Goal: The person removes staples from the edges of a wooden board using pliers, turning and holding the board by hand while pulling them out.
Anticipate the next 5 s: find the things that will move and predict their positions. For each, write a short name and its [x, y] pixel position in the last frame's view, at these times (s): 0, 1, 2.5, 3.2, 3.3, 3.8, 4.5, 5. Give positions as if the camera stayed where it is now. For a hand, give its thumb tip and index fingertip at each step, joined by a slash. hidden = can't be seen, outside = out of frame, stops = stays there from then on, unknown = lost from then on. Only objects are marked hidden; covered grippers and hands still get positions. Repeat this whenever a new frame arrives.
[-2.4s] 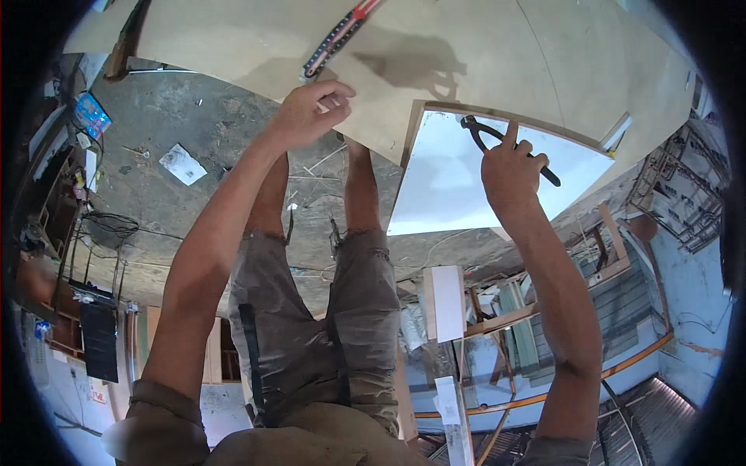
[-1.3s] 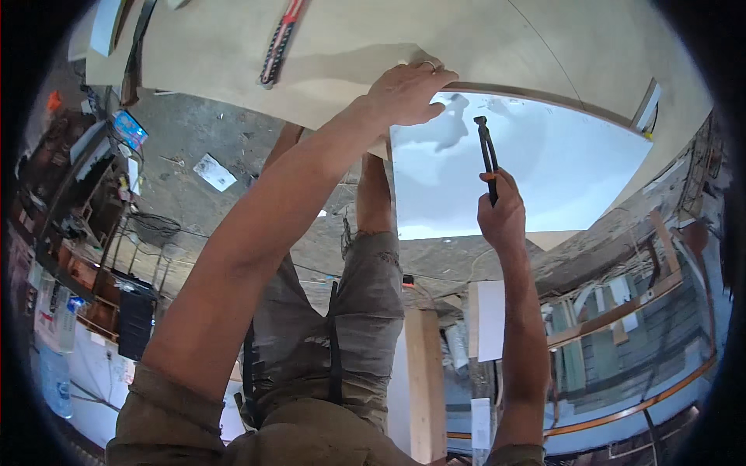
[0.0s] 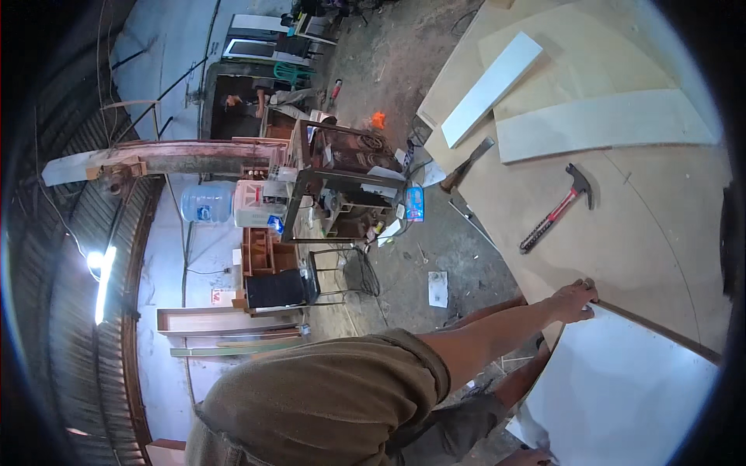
white-faced plywood board: [612, 390] [579, 407] hidden hidden hidden hidden hidden hidden
black pliers with orange bands: hidden [476, 456] outside outside outside outside hidden hidden
left hand: [590, 314]/[595, 297] [549, 254]/[541, 237] unknown
right hand: [553, 446]/[557, 446] [502, 452]/[507, 440] outside outside outside outside unknown

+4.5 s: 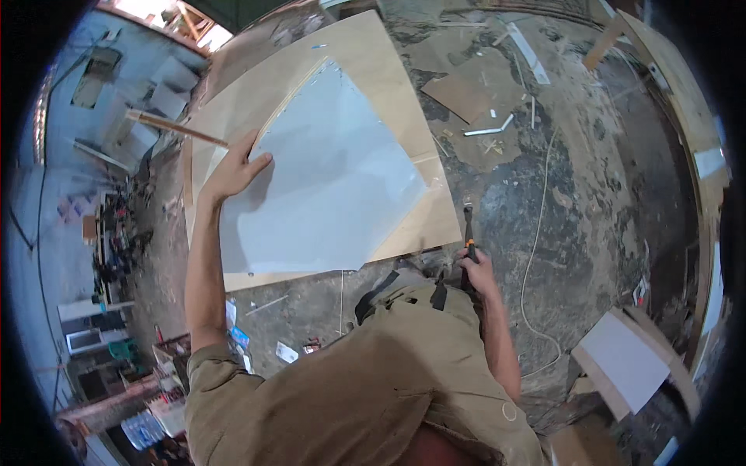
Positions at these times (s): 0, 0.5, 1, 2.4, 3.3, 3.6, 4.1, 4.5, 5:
white-faced plywood board: [321, 186] [331, 187] [337, 190] [325, 180] [335, 183] [328, 181] [334, 180] stops
black pliers with orange bands: [470, 236] [437, 159] [434, 181] [407, 186] [415, 189] [410, 182] [424, 188] [430, 185] [421, 184]
left hand: [270, 153]/[269, 132] [283, 183]/[261, 181] [293, 191]/[262, 193] [269, 180]/[248, 185] [275, 188]/[253, 189] [274, 178]/[252, 181] [283, 180]/[255, 186] [288, 184]/[258, 189] [288, 185]/[259, 190]
right hand: [460, 260]/[458, 253] [455, 180]/[446, 173] [450, 197]/[439, 195] [412, 196]/[416, 191] [409, 200]/[419, 207] [410, 187]/[417, 191] [417, 189]/[420, 200] [422, 175]/[429, 193] [415, 185]/[427, 199]

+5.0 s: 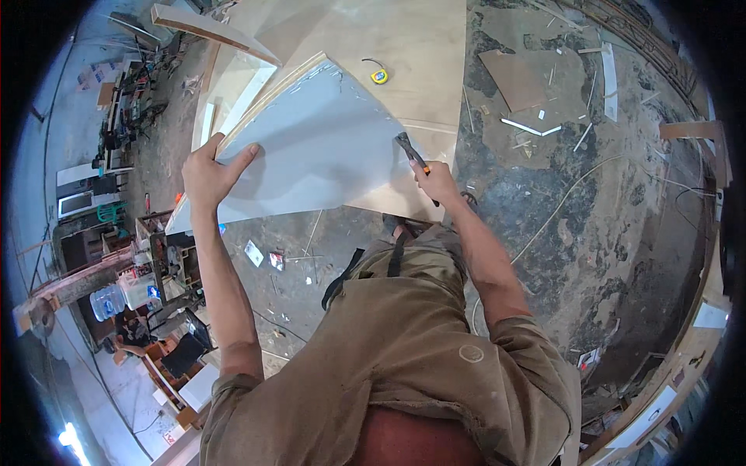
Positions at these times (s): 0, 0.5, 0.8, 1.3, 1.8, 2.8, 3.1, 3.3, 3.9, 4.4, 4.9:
white-faced plywood board: [309, 147] [312, 138] [312, 144] [315, 152] [313, 153] [307, 161] [309, 168] [307, 170] [293, 182] [291, 179] [290, 174]
black pliers with orange bands: [418, 162] [467, 190] [433, 175] [418, 164] [415, 161] [431, 152] [427, 145] [431, 153] [450, 152] [450, 142] [469, 137]
left hand: [256, 144]/[232, 138] [250, 141]/[230, 133] [253, 147]/[231, 141] [259, 151]/[232, 150] [259, 152]/[231, 151] [270, 154]/[240, 156] [275, 158]/[246, 161] [279, 159]/[252, 162] [286, 163]/[260, 159] [285, 154]/[258, 155] [285, 149]/[258, 147]
right hand: [411, 161]/[419, 178] [459, 191]/[462, 201] [434, 190]/[430, 181] [417, 174]/[421, 173] [410, 167]/[419, 173] [435, 185]/[428, 178] [444, 190]/[433, 181] [449, 196]/[437, 187] [483, 184]/[466, 176] [471, 178]/[468, 179] [478, 185]/[470, 163]

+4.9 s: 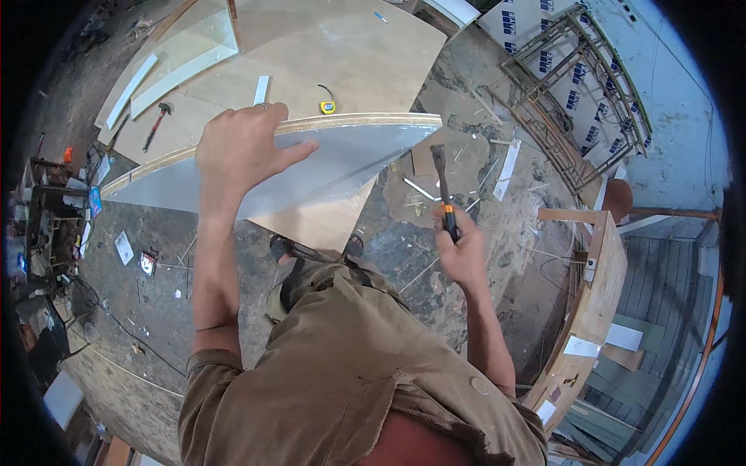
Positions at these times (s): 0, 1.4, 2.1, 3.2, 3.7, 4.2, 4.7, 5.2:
white-faced plywood board: [297, 169] [255, 197] [286, 166] [315, 172] [314, 172] [342, 162] [334, 159] [331, 151]
black pliers with orange bands: [446, 196] [469, 221] [420, 217] [416, 185] [407, 222] [360, 220] [339, 212] [340, 208]
left hand: [308, 143]/[273, 125] [336, 181]/[307, 167] [311, 143]/[275, 131] [296, 141]/[254, 134] [301, 144]/[280, 117] [359, 113]/[342, 84] [328, 112]/[312, 88] [324, 106]/[308, 85]
right hand: [443, 231]/[439, 214] [476, 263]/[481, 237] [409, 239]/[414, 222] [416, 222]/[425, 184] [396, 232]/[393, 215] [358, 239]/[352, 221] [346, 234]/[336, 220] [347, 231]/[342, 219]

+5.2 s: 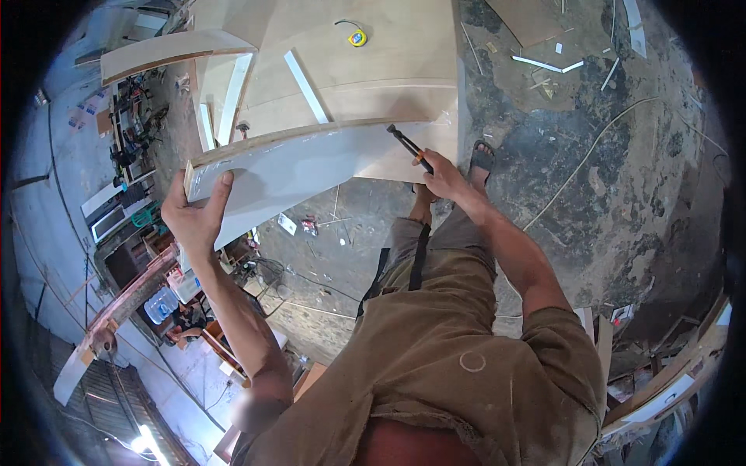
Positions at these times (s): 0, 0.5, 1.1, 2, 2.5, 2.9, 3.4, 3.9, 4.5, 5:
white-faced plywood board: [277, 177] [284, 168] [277, 187] [273, 196] [277, 192] [279, 190] [277, 188] [278, 181] [278, 179] [279, 166]
black pliers with orange bands: [411, 148] [408, 154] [438, 113] [419, 174] [415, 164] [436, 129] [450, 162] [426, 151] [422, 148] [512, 126]
left hand: [226, 171]/[207, 165] [214, 186]/[195, 177] [137, 222]/[124, 225] [150, 237]/[135, 247] [161, 244]/[148, 258] [146, 250]/[128, 259] [136, 230]/[119, 238] [133, 224]/[115, 234] [128, 229]/[110, 239] [120, 227]/[102, 237]
right hand: [430, 170]/[419, 160] [415, 169]/[423, 162] [457, 111]/[453, 101] [426, 202]/[422, 170] [420, 185]/[426, 176] [450, 127]/[453, 119] [451, 178]/[451, 171] [432, 168]/[433, 160] [431, 157]/[435, 154] [503, 134]/[509, 134]

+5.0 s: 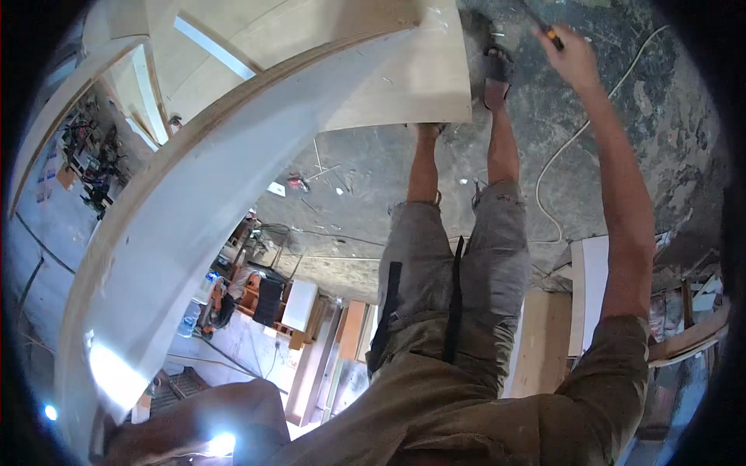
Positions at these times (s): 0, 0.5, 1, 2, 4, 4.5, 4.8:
white-faced plywood board: [198, 192] [198, 211] [197, 214] [198, 214] [213, 200] [139, 290] [145, 392]
black pliers with orange bands: [542, 26] [407, 84] [395, 101] [390, 103] [439, 59] [545, 130] [606, 121]
left hand: [93, 427]/[91, 427] [95, 430]/[91, 427] [101, 428]/[97, 423] [104, 441]/[97, 431] unknown
right hand: [530, 38]/[537, 37] [425, 117]/[412, 102] [410, 133]/[409, 120] [395, 130]/[410, 118] [447, 83]/[441, 68] [539, 135]/[542, 139] [599, 127]/[603, 127]

